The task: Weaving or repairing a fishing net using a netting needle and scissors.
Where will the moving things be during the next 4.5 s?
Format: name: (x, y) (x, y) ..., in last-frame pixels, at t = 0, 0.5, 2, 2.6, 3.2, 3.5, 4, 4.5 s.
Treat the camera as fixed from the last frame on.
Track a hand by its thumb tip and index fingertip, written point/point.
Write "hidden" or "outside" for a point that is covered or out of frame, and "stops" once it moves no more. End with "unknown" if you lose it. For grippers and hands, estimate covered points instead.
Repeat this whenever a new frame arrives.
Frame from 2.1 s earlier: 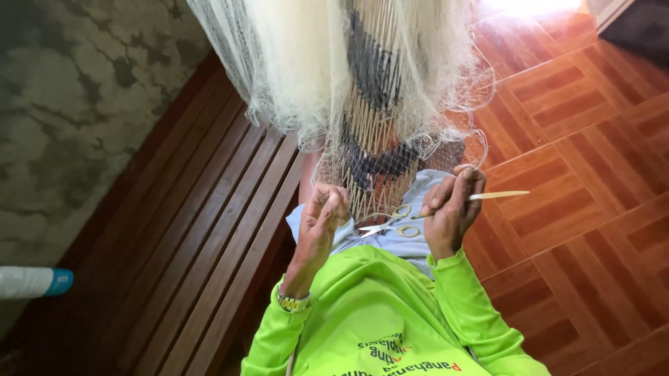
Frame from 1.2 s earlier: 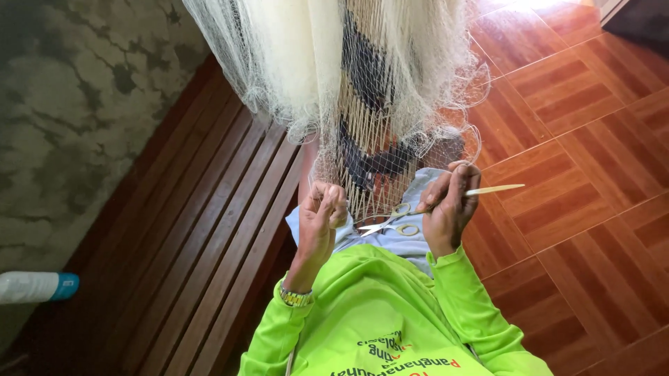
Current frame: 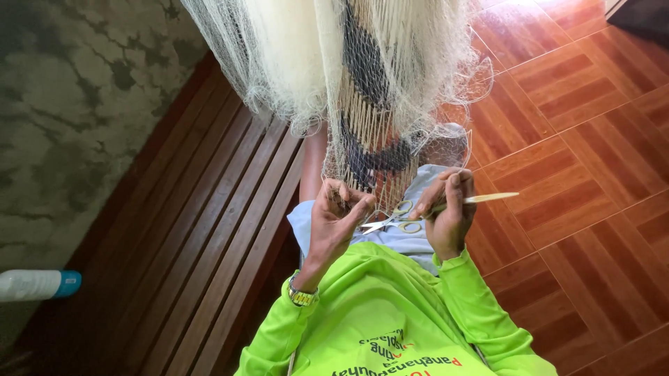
wooden netting needle: (475, 200) (457, 209) hidden hidden (451, 265) (444, 263) (441, 260) (422, 243)
small scissors: (391, 220) (391, 220) (399, 226) (424, 223) (401, 248) (396, 245) (392, 241) (397, 233)
white fishing net: (343, 81) (346, 81) (348, 99) (336, 92) stops
left hand: (373, 201)/(351, 200) (369, 199)/(351, 192) (379, 232)/(355, 211) (375, 235)/(357, 213) (378, 236)/(364, 213) (378, 239)/(364, 216) (378, 244)/(369, 221) (362, 207)/(345, 192)
right hand: (460, 176)/(444, 176) (419, 203)/(401, 194) (411, 231)/(403, 220) (433, 239)/(431, 213) (411, 265)/(406, 234) (411, 253)/(402, 231) (411, 249)/(402, 231) (414, 242)/(407, 226)

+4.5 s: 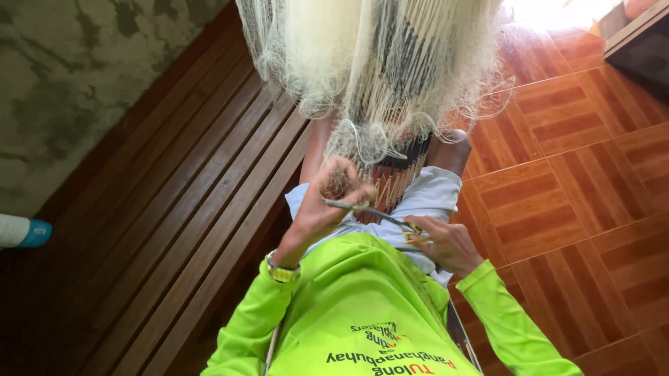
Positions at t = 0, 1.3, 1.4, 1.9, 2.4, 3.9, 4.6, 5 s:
wooden netting needle: (418, 239) (414, 188) (428, 188) (473, 188) (482, 189) (481, 197) (487, 198) (488, 197)
white fishing net: (368, 75) (365, 65) (366, 65) (366, 67) (363, 66) (367, 41) (372, 36) (372, 37)
left hand: (376, 192)/(360, 176) (358, 192)/(342, 149) (352, 186)/(343, 151) (319, 178)/(331, 175) (301, 173)/(318, 164) (289, 177)/(278, 147) (336, 168)/(345, 156) (326, 145)/(322, 151)
right hand: (410, 238)/(405, 221) (376, 213)/(375, 170) (401, 181)/(386, 187) (462, 168)/(437, 187) (473, 169)/(446, 185) (480, 179)/(452, 185) (486, 176)/(457, 185) (486, 174)/(457, 184)

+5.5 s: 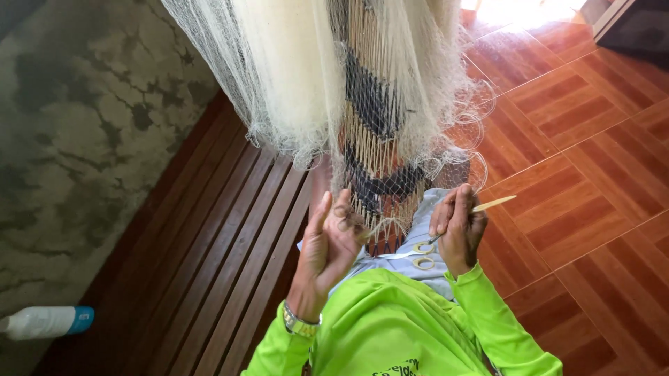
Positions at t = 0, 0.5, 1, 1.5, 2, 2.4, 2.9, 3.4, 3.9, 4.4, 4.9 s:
wooden netting needle: (478, 209) (484, 205) (468, 205) (460, 208) (473, 197) (422, 198) (388, 202) (381, 199) (383, 200) (396, 182) (384, 157)
white fishing net: (334, 94) (332, 92) (327, 94) (322, 97) (315, 101) (316, 95) (305, 98) (306, 100) (311, 98) (307, 98) (310, 90)
left hand: (326, 195)/(345, 190) (332, 207)/(341, 214) (339, 221)/(325, 224) (331, 231)/(324, 226) (330, 229)/(319, 231) (325, 209)/(357, 215) (329, 217)/(312, 239) (325, 208)/(340, 237) (326, 205)/(352, 223) (320, 205)/(343, 230) (327, 203)/(328, 232)
right hand: (468, 187)/(445, 203) (474, 184)/(451, 199) (457, 186)/(434, 203) (447, 188)/(427, 213) (467, 212)/(450, 211) (430, 211)/(405, 198) (395, 215)/(381, 196) (382, 203)/(370, 192) (388, 206)/(374, 194) (405, 192)/(390, 182) (365, 173)/(362, 173)

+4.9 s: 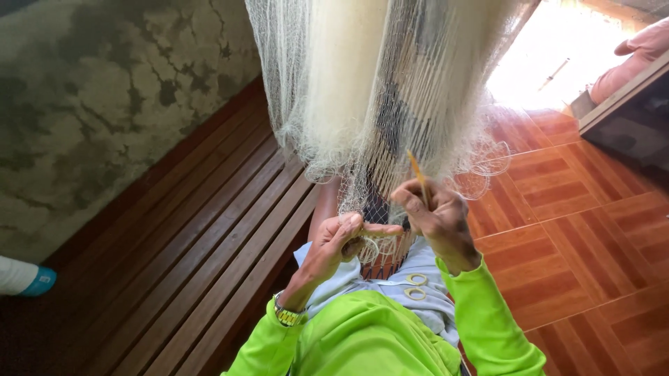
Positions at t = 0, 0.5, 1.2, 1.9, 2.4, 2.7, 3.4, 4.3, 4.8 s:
wooden netting needle: (421, 182) (439, 186) (444, 187) (441, 187) (435, 185) (436, 185) (432, 186) (402, 191) (397, 193)
white fishing net: (374, 107) (377, 107) (376, 105) (376, 103) (374, 98) (377, 97) (376, 97) (350, 95) (356, 93)
left hand: (362, 212)/(355, 239) (351, 209)/(354, 238) (348, 209)/(356, 240) (353, 212)/(341, 241) (351, 211)/(345, 249) (350, 211)/(348, 248) (354, 210)/(344, 247) (346, 208)/(345, 250) (348, 210)/(380, 223)
right hand: (401, 192)/(396, 192) (420, 196)/(417, 199) (425, 197)/(421, 201) (423, 195)/(419, 198) (419, 192)/(419, 195) (420, 192)/(420, 194) (415, 192)/(415, 193) (419, 195)/(406, 192) (418, 195)/(407, 189)

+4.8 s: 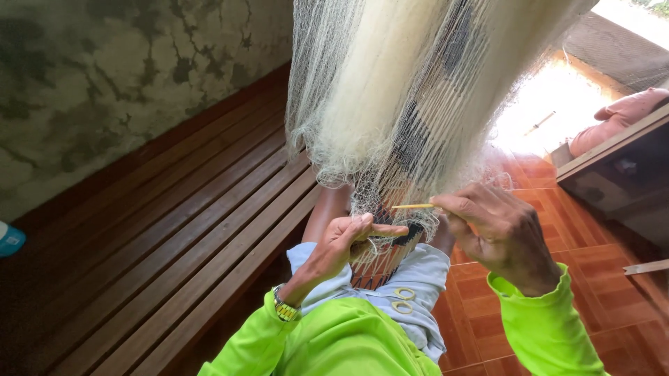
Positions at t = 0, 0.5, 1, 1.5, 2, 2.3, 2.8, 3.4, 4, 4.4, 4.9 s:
wooden netting needle: (423, 206) (404, 215) (396, 208) (407, 195) (387, 188) (372, 183) (362, 208) (338, 218) (340, 219) (342, 222) (374, 239)
white fishing net: (399, 104) (405, 102) (401, 104) (420, 102) (426, 111) (423, 107) (410, 116) (402, 130) (407, 129) (417, 127) (416, 123)
left hand: (372, 216)/(400, 233) (383, 215)/(375, 247) (324, 209)/(324, 198) (402, 207)/(391, 214) (390, 198)/(391, 194) (371, 190)/(377, 186) (369, 211)/(375, 213) (352, 195)/(362, 188) (355, 196)/(363, 184) (357, 200)/(366, 187) (380, 232)/(411, 230)
right hand: (443, 211)/(434, 204) (426, 212)/(416, 203) (420, 202)/(413, 200) (410, 200)/(405, 196) (402, 187)/(398, 179) (417, 201)/(414, 168) (405, 232)/(398, 226) (418, 241)/(410, 240) (441, 260)/(438, 254) (442, 290)/(444, 288) (413, 261)/(410, 259)

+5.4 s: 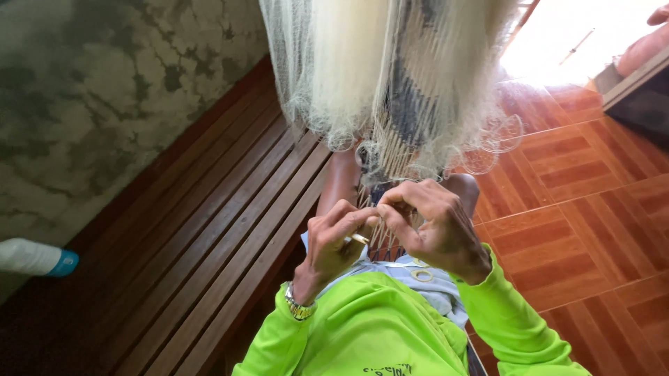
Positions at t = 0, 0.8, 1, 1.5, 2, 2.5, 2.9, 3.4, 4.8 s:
wooden netting needle: (356, 238) (315, 229) (316, 228) (295, 215) (305, 186) (325, 193) (339, 215) (314, 213) (294, 222)
left hand: (370, 219)/(380, 213) (329, 203)/(344, 202) (331, 203)/(345, 202) (303, 197)/(328, 202) (311, 165)/(312, 170) (359, 183)/(368, 168) (362, 196)/(372, 186) (351, 185)/(356, 180) (330, 196)/(334, 192)
right hand: (380, 208)/(380, 207) (379, 189)/(377, 199) (387, 192)/(381, 193) (399, 210)/(399, 207) (403, 198)/(403, 200) (389, 199)/(387, 199) (369, 194)/(370, 195) (369, 183)/(369, 186) (345, 183)/(340, 184)

